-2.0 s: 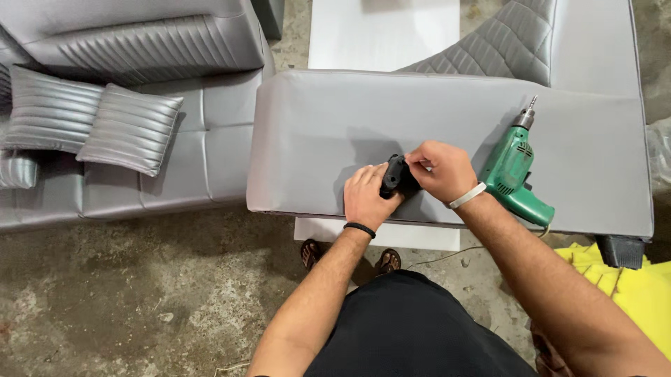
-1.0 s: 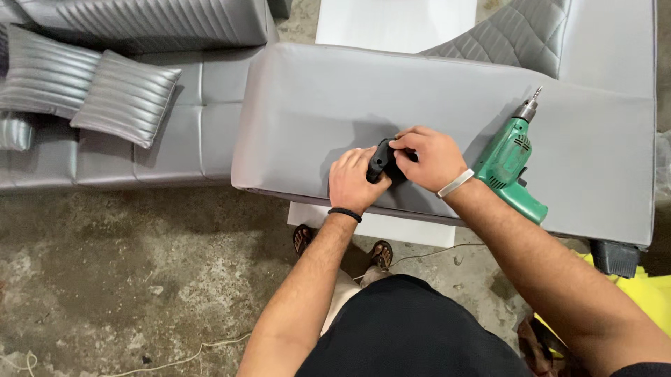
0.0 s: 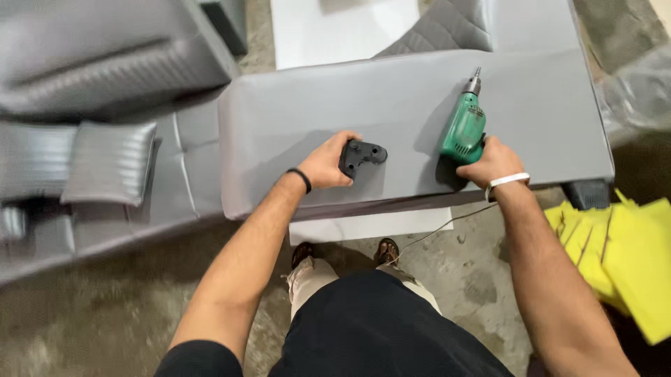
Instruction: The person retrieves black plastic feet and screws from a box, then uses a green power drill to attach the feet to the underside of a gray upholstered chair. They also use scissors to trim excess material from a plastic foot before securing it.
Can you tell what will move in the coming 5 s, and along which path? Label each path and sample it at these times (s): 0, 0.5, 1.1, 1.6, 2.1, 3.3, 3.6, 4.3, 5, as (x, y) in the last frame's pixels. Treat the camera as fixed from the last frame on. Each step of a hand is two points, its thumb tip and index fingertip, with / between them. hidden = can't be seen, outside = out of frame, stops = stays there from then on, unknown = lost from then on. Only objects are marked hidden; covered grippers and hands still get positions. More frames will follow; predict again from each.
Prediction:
black plastic furniture foot: (360, 156) (323, 200) (243, 270) (258, 221) (254, 219) (257, 226) (259, 232) (260, 232) (247, 241)
green power drill: (465, 130) (348, 209) (268, 293) (279, 269) (279, 248) (281, 255) (285, 273) (287, 268) (241, 334)
left hand: (352, 184)/(359, 138) (321, 239)/(323, 182) (240, 265)/(256, 276) (268, 211)/(277, 216) (247, 237)/(273, 236) (231, 236)/(275, 238) (228, 227)/(281, 243) (234, 225)/(269, 228) (230, 249)/(250, 223)
right hand: (462, 171)/(484, 149) (316, 237)/(351, 226) (244, 290)/(271, 287) (250, 238)/(273, 245) (250, 227)/(267, 232) (248, 235)/(269, 237) (253, 246)/(274, 251) (254, 247)/(275, 249) (215, 322)/(237, 335)

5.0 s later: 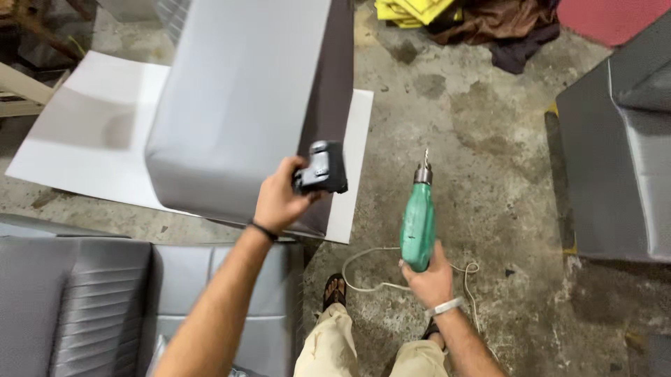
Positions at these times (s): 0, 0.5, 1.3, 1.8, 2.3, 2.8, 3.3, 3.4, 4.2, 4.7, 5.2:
black plastic furniture foot: (322, 170) (210, 233) (348, 225) (567, 307) outside outside outside outside outside outside outside
green power drill: (418, 222) (238, 133) (247, 143) stops
left hand: (326, 192)/(305, 162) (224, 246)/(199, 243) (351, 259)/(323, 225) (560, 347)/(550, 297) outside outside outside outside outside outside outside
right hand: (401, 261)/(420, 237) (248, 179)/(260, 134) (381, 247)/(375, 255) (587, 347)/(569, 360) outside outside outside outside outside outside outside

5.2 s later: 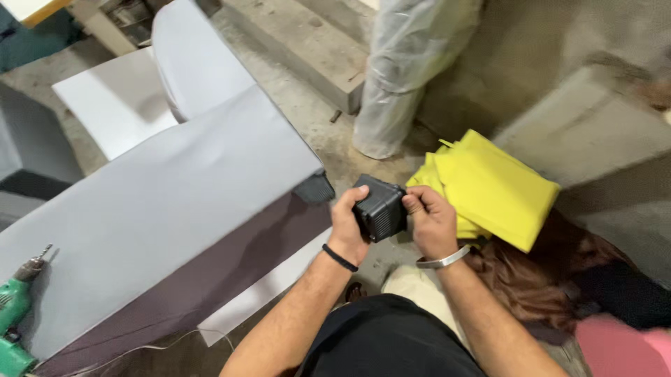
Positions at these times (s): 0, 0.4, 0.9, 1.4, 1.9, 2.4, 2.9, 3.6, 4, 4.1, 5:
black plastic furniture foot: (380, 208) (367, 92) outside outside outside outside outside outside outside outside outside
left hand: (362, 188)/(379, 190) (351, 74)/(362, 80) outside outside outside outside outside outside outside outside outside
right hand: (404, 197)/(404, 196) (386, 78)/(386, 84) outside outside outside outside outside outside outside outside outside

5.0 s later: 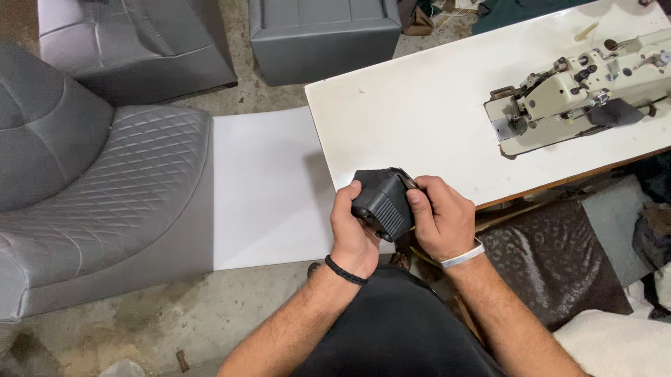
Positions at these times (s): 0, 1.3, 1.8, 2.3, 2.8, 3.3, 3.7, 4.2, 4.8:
black plastic furniture foot: (382, 202) (397, 191) (402, 197) (406, 204) (411, 212) (405, 211) (405, 211) (399, 204) (400, 207)
purple thread snip scissors: (410, 183) (436, 180) (442, 178) (445, 189) (447, 196) (444, 203) (444, 206) (448, 206) (436, 203)
left hand: (353, 184)/(377, 187) (381, 177)/(387, 163) (387, 183)/(395, 173) (393, 188)/(398, 173) (392, 192)/(402, 192) (397, 198)/(397, 183) (399, 200)/(393, 182) (392, 194)/(389, 174) (394, 199)/(395, 174)
right hand: (410, 188)/(414, 185) (435, 187)/(438, 183) (437, 186)/(445, 180) (444, 196)/(448, 192) (444, 204)/(450, 202) (445, 211)/(449, 209) (446, 213)/(452, 213) (445, 211)/(450, 209) (440, 210)/(440, 213)

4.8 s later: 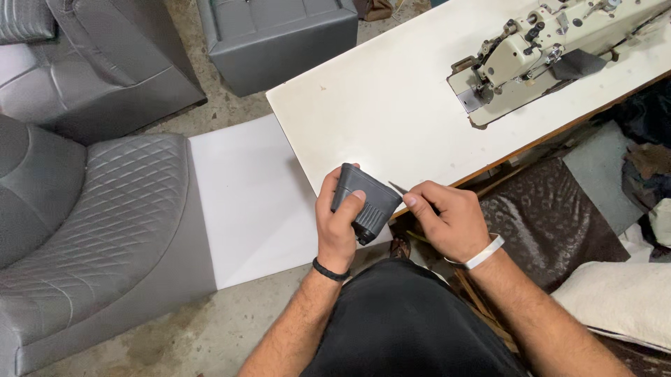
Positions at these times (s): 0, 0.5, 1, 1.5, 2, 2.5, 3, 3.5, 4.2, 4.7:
black plastic furniture foot: (367, 201) (362, 206) (360, 218) (349, 188) (336, 234) (282, 264) (131, 375) outside outside outside
purple thread snip scissors: (402, 191) (391, 189) (389, 189) (407, 167) (389, 147) (400, 132) (400, 132) hidden hidden hidden
left hand: (357, 195)/(357, 169) (333, 188)/(354, 188) (326, 196)/(352, 195) (312, 188)/(331, 179) (304, 239)/(314, 228) (240, 273)/(255, 259) outside/(115, 362) outside outside outside
right hand: (406, 197)/(409, 200) (392, 198)/(397, 196) (394, 195)/(392, 198) (401, 177)/(408, 164) (391, 155)/(390, 142) (348, 175)/(347, 163) (134, 354)/(126, 339) outside outside outside

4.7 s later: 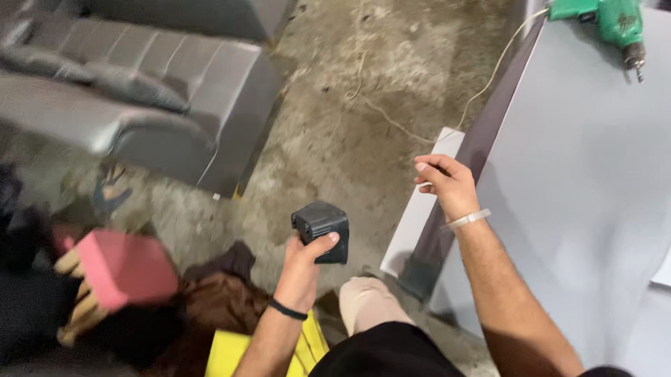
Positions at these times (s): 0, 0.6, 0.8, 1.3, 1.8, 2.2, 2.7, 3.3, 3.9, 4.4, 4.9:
black plastic furniture foot: (322, 231) (322, 44) outside outside outside outside outside (531, 12) (535, 11) (538, 8) (543, 4)
green power drill: (619, 21) (619, 21) (619, 21) (619, 21) (619, 21) (626, 20) (508, 26) (446, 13) (455, 20) (461, 17) (461, 21)
left hand: (332, 237)/(328, 217) (323, 36)/(332, 38) outside outside outside outside outside (522, 9)/(528, 28) (525, 8)/(520, 27) (528, 7)/(520, 23) (530, 7)/(522, 20)
right hand: (422, 167)/(418, 162) (366, 44)/(365, 50) (349, 16)/outside outside outside outside/(617, 8) outside/(491, 13) outside outside/(457, 10) outside/(461, 8) outside/(460, 13)

